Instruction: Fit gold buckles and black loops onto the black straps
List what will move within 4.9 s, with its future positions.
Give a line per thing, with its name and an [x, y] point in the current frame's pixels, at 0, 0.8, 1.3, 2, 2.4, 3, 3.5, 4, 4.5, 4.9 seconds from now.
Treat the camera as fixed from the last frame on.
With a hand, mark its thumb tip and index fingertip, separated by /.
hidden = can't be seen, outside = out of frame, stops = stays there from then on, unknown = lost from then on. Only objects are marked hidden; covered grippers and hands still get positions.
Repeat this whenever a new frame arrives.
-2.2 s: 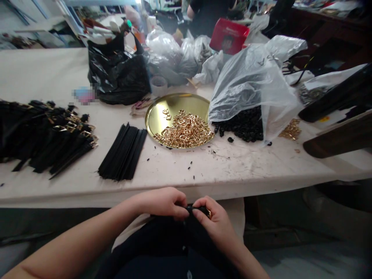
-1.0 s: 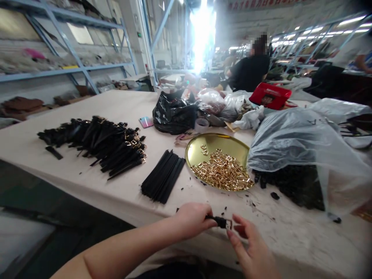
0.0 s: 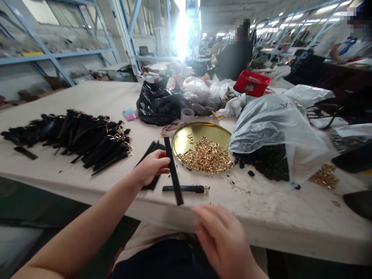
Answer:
black strap: [173, 170] [211, 218] [206, 211] [213, 206] [211, 216] [202, 250] [194, 248] [194, 251] [205, 240] [209, 246]
small black loop: hidden hidden [253, 172] [242, 198] [240, 212] [231, 218] [226, 213] [226, 215] [232, 223] [234, 229]
left hand: [170, 162]/[172, 159] [218, 218]/[221, 221] [215, 204]/[223, 202] [221, 207]/[224, 209] [219, 219]/[221, 228] [217, 233]/[231, 239] [213, 220]/[227, 232] [216, 223]/[229, 235] [219, 236]/[224, 234] [224, 243]/[230, 246]
right hand: [205, 234]/[200, 222] [233, 202]/[225, 200] [251, 174]/[248, 172] [247, 201]/[240, 193] [240, 214]/[237, 201] [231, 217]/[227, 217] [226, 213]/[222, 212] [228, 214]/[223, 211] [235, 221]/[229, 218] [234, 226]/[230, 223]

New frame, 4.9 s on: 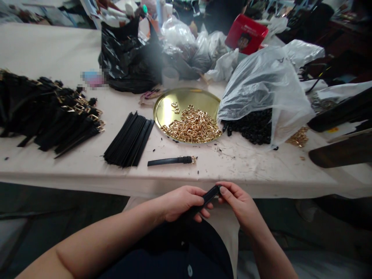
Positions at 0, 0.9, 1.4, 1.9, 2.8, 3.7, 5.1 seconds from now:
black strap: [196, 208] [196, 181] [185, 160] [176, 167] [194, 178] [190, 171] [196, 186]
small black loop: [219, 190] [201, 179] hidden hidden hidden hidden hidden
gold buckle: hidden hidden hidden [209, 124] [212, 167] [201, 169] [207, 179]
left hand: [210, 204]/[215, 205] [202, 180]/[204, 170] [186, 156]/[190, 165] [191, 155]/[188, 160] [214, 172]/[210, 173] [204, 172]/[200, 174] [200, 189]/[203, 190]
right hand: [219, 188]/[215, 185] [204, 180]/[204, 181] [208, 134]/[205, 134] [209, 122]/[210, 125] [216, 175]/[211, 171] [202, 173]/[205, 175] [210, 180]/[209, 177]

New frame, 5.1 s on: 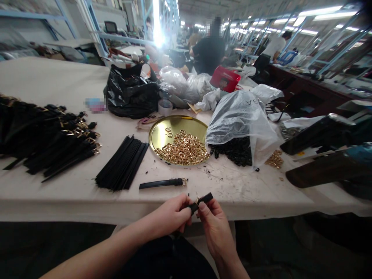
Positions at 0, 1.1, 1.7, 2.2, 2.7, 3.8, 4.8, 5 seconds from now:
black strap: [187, 210] [188, 219] [188, 214] [182, 214] [187, 194] [190, 202] [187, 202] [185, 206]
gold buckle: [197, 202] [194, 215] [194, 211] [186, 211] [189, 191] hidden [189, 196] [190, 199]
small black loop: hidden hidden hidden hidden [231, 156] [207, 201] [196, 201] [196, 207]
left hand: [191, 213]/[194, 214] [198, 222]/[192, 222] [198, 218]/[190, 218] [191, 216]/[192, 211] [197, 193]/[193, 199] [196, 203]/[195, 208] [190, 201]/[195, 193] [191, 205]/[195, 196]
right hand: [199, 204]/[199, 200] [197, 212]/[194, 217] [201, 211]/[201, 213] [199, 219]/[195, 217] [231, 156]/[232, 154] [207, 204]/[211, 203] [202, 200]/[198, 204] [204, 203]/[198, 208]

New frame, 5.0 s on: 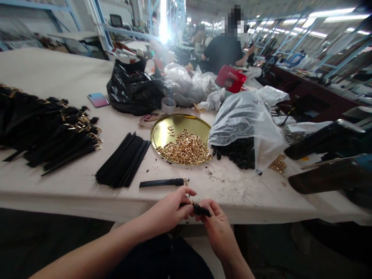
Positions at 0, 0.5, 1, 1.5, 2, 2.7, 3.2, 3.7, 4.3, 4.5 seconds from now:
black strap: [186, 207] [184, 218] [185, 217] [185, 216] [187, 225] [182, 227] [180, 218] [179, 219] [170, 182] [169, 180]
gold buckle: [191, 201] [200, 221] [204, 215] [206, 215] [207, 229] [208, 230] [201, 222] [198, 219] hidden hidden
small black loop: [197, 209] [196, 232] [199, 215] [202, 214] [203, 227] [203, 229] [195, 220] [191, 220] hidden hidden
left hand: [192, 207]/[196, 197] [192, 224]/[190, 221] [192, 226]/[194, 216] [189, 222]/[189, 222] [186, 229]/[187, 227] [187, 235]/[188, 230] [184, 225]/[182, 222] [184, 221]/[180, 225] [144, 162]/[141, 164] [135, 157]/[133, 158]
right hand: [206, 206]/[199, 210] [202, 226]/[200, 228] [196, 214]/[198, 209] [194, 212]/[198, 211] [192, 225]/[194, 226] [195, 223]/[196, 224] [193, 221]/[190, 216] [191, 221]/[187, 211] [183, 185]/[182, 175] [189, 183]/[189, 173]

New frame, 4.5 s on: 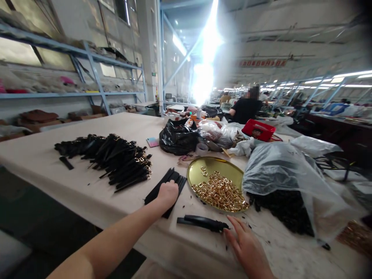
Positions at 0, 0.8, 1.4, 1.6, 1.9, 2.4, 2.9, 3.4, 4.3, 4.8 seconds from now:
black strap: [180, 187] [229, 238] [236, 255] [230, 246] [226, 260] [233, 272] [228, 257] [213, 212] [222, 227] [225, 237]
small black loop: hidden [257, 204] [258, 250] [258, 257] [261, 273] [244, 274] hidden hidden hidden hidden
gold buckle: hidden hidden hidden hidden hidden hidden hidden [226, 193] [241, 232] [243, 246]
left hand: [177, 189]/[175, 189] [236, 234]/[240, 231] [244, 243]/[247, 245] [242, 247]/[241, 257] [238, 264]/[237, 274] [240, 278]/outside [229, 254]/[235, 260] [215, 208]/[215, 221] [234, 232]/[232, 236] [237, 245]/[235, 249]
right hand: [227, 229]/[227, 217] [259, 207]/[258, 203] [260, 246]/[255, 244] [260, 260]/[253, 251] [263, 274]/[256, 262] outside/[240, 267] [238, 257]/[234, 254] [227, 197]/[222, 192] [236, 237]/[233, 231] [241, 251]/[240, 247]

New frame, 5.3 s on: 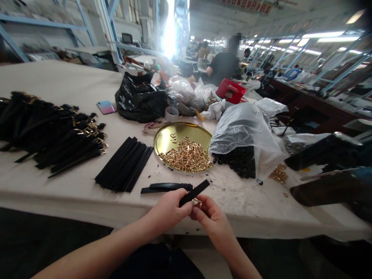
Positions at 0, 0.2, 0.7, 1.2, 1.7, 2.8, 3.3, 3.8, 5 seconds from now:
black strap: [184, 201] [182, 201] [180, 206] [186, 215] [184, 222] [183, 213] [189, 198] [192, 187] [187, 210]
gold buckle: [196, 202] [197, 201] [202, 195] [189, 211] [187, 219] [189, 211] [192, 196] [196, 184] [195, 206]
small black loop: hidden hidden hidden hidden hidden hidden [237, 166] [217, 179] [202, 206]
left hand: [190, 204]/[190, 206] [191, 201]/[189, 207] [183, 204]/[179, 216] [192, 217]/[189, 223] [191, 225]/[187, 231] [192, 217]/[185, 219] [198, 199]/[195, 204] [201, 187]/[199, 193] [196, 212]/[195, 219]
right hand: [193, 208]/[191, 198] [197, 200]/[195, 196] [204, 195]/[204, 191] [192, 213]/[192, 211] [197, 218]/[192, 219] [199, 218]/[194, 217] [236, 168]/[235, 168] [221, 175]/[219, 179] [205, 208]/[204, 208]

